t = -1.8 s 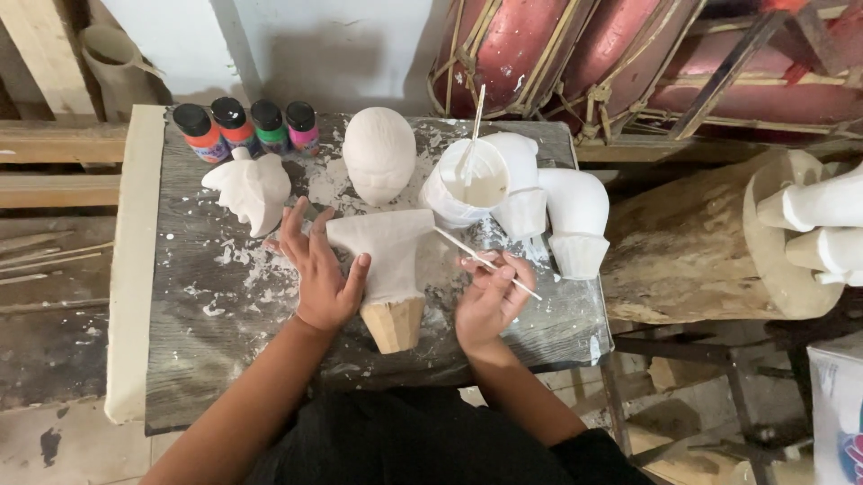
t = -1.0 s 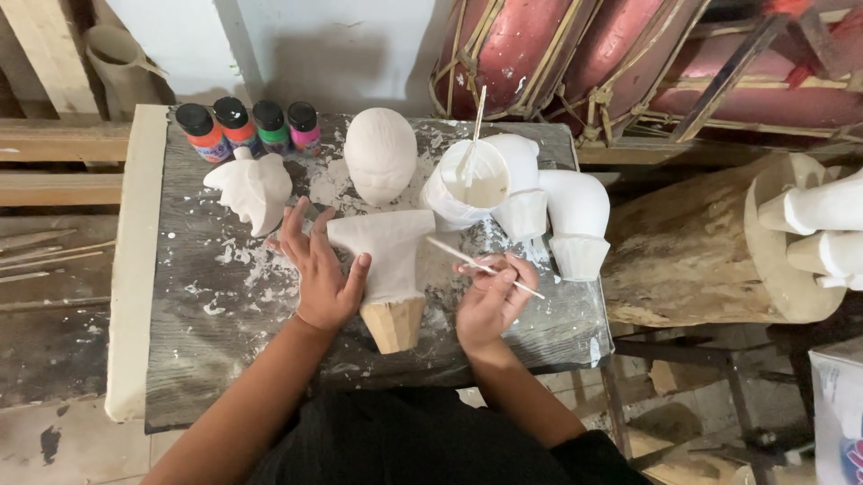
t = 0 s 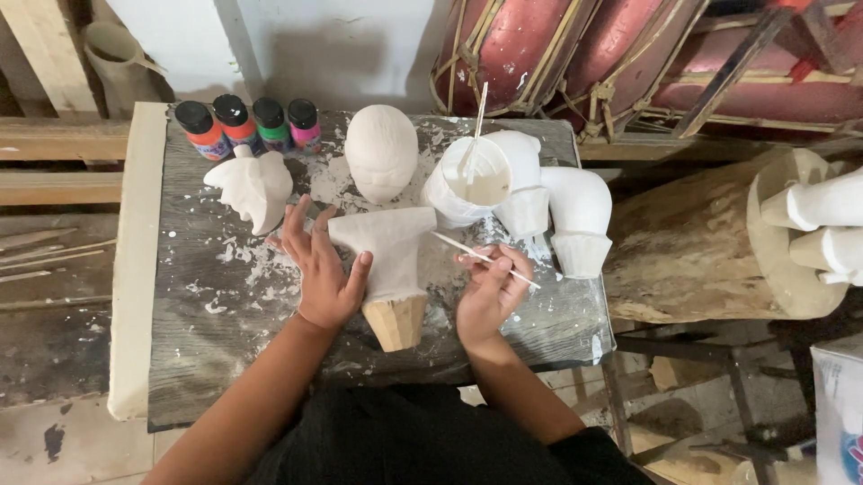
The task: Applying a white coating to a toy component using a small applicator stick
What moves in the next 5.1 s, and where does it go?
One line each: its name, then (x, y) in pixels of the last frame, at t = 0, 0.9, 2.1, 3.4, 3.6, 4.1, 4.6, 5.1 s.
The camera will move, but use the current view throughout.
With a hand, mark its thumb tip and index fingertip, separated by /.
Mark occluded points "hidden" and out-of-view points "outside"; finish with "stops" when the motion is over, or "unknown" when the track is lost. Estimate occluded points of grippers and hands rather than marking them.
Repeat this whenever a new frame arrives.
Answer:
thin white applicator stick: (487, 260) (482, 269) (477, 272) (469, 177) (467, 174) (471, 182) (466, 183) (468, 172)
right hand: (512, 265)/(511, 249) (511, 275)/(511, 259) (501, 273)/(498, 258) (476, 177)/(477, 187) (474, 173)/(473, 184) (470, 183)/(468, 191) (469, 181)/(464, 192) (470, 165)/(466, 175)

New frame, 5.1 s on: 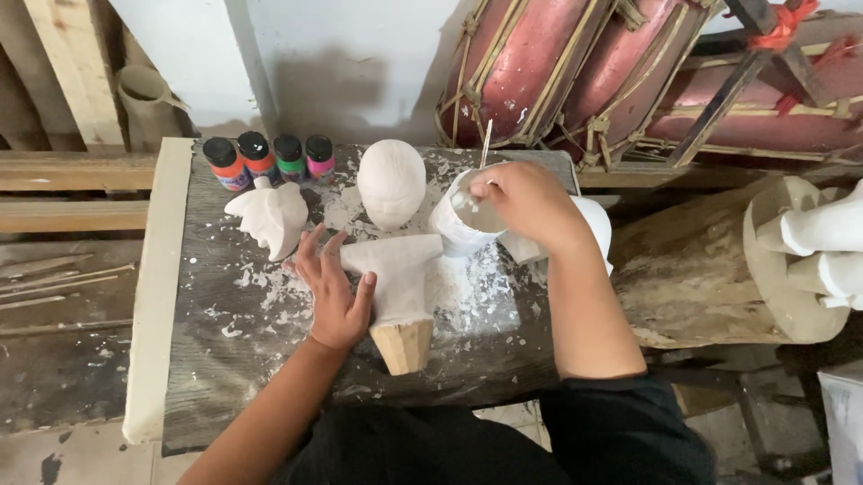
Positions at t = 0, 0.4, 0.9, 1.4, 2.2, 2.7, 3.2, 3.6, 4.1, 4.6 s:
thin white applicator stick: (475, 197) (475, 197) (474, 199) (476, 188) (478, 216) (474, 203) (467, 216) (476, 205) (481, 193) (506, 187)
left hand: (375, 271)/(346, 235) (375, 271)/(346, 235) (375, 270)/(346, 234) (375, 271)/(347, 235) (374, 270)/(345, 233) (368, 267)/(339, 232) (364, 261)/(340, 229) (362, 261)/(338, 230) (357, 264)/(334, 232) (351, 261)/(334, 232)
right hand: (476, 191)/(473, 200) (478, 196)/(477, 208) (486, 200)/(479, 217) (483, 184)/(489, 201) (486, 210)/(486, 229) (476, 198)/(478, 210) (475, 210)/(476, 232) (479, 196)/(480, 210) (466, 191)/(462, 201) (514, 177)/(501, 192)

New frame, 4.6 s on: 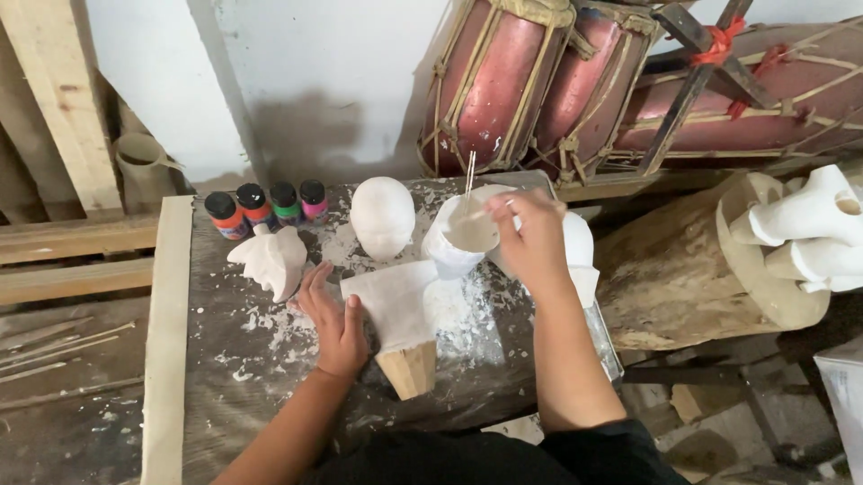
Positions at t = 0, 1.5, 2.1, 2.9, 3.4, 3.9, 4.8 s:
thin white applicator stick: (488, 210) (481, 232) (502, 222) (471, 303) (478, 298) (474, 301) (461, 308)
right hand: (494, 201)/(484, 215) (463, 235)/(461, 224) (565, 224)/(554, 222) (519, 290)/(515, 293) (525, 289)/(521, 293) (521, 292)/(517, 295) (509, 303)/(508, 306)

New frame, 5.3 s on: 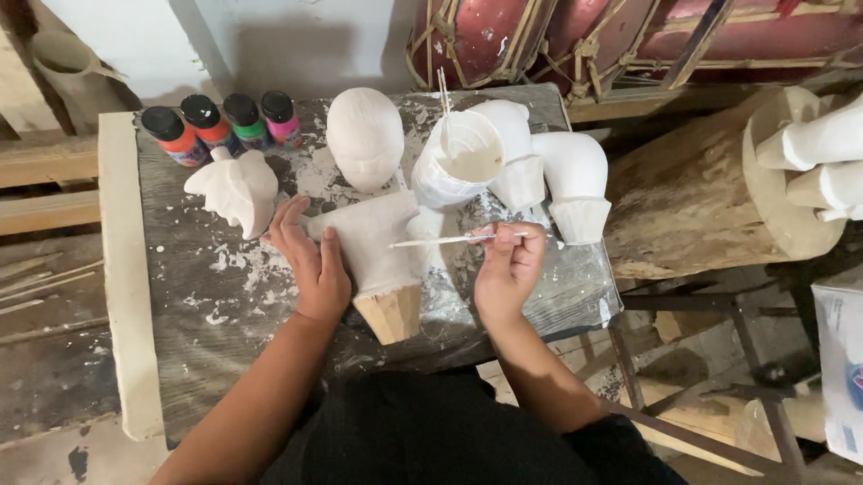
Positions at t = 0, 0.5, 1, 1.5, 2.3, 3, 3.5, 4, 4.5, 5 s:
thin white applicator stick: (458, 240) (459, 237) (466, 225) (425, 229) (423, 231) (431, 233) (420, 234) (419, 233) (465, 241) (438, 270)
right hand: (510, 230)/(506, 234) (509, 227)/(505, 229) (518, 217)/(513, 221) (464, 208)/(458, 217) (461, 210)/(458, 225) (455, 226)/(457, 226) (446, 220)/(454, 230) (451, 215)/(456, 231) (507, 237)/(507, 236) (462, 270)/(463, 264)

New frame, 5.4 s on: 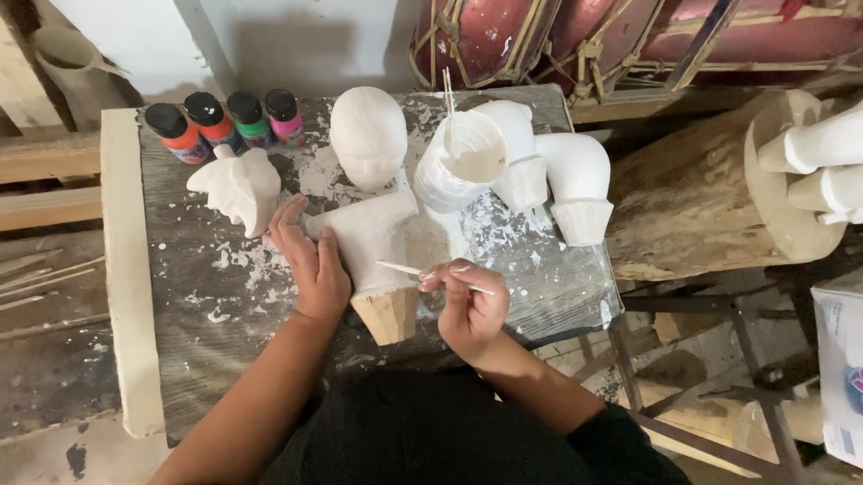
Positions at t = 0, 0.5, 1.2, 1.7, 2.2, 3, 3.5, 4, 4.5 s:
thin white applicator stick: (436, 278) (439, 275) (454, 267) (441, 265) (447, 260) (469, 246) (454, 263) (460, 256) (464, 248)
right hand: (452, 276)/(452, 271) (460, 276)/(455, 267) (486, 262)/(481, 256) (466, 263)/(464, 256) (476, 263)/(475, 256) (502, 252)/(501, 244) (481, 258)/(482, 252) (492, 248)/(491, 242) (500, 239)/(498, 233)

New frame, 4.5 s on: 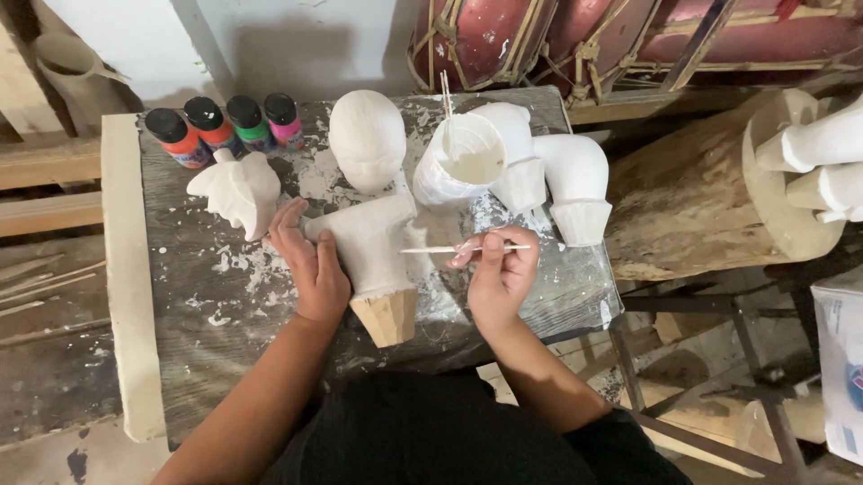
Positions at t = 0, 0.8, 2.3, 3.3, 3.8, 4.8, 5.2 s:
thin white applicator stick: (464, 249) (437, 238) (443, 249) (445, 287) (442, 285) (446, 276) (443, 276)
right hand: (499, 240)/(497, 234) (465, 225)/(467, 219) (456, 222)/(469, 241) (459, 274)/(468, 299) (456, 268)/(459, 300) (461, 256)/(474, 289) (457, 258)/(472, 292)

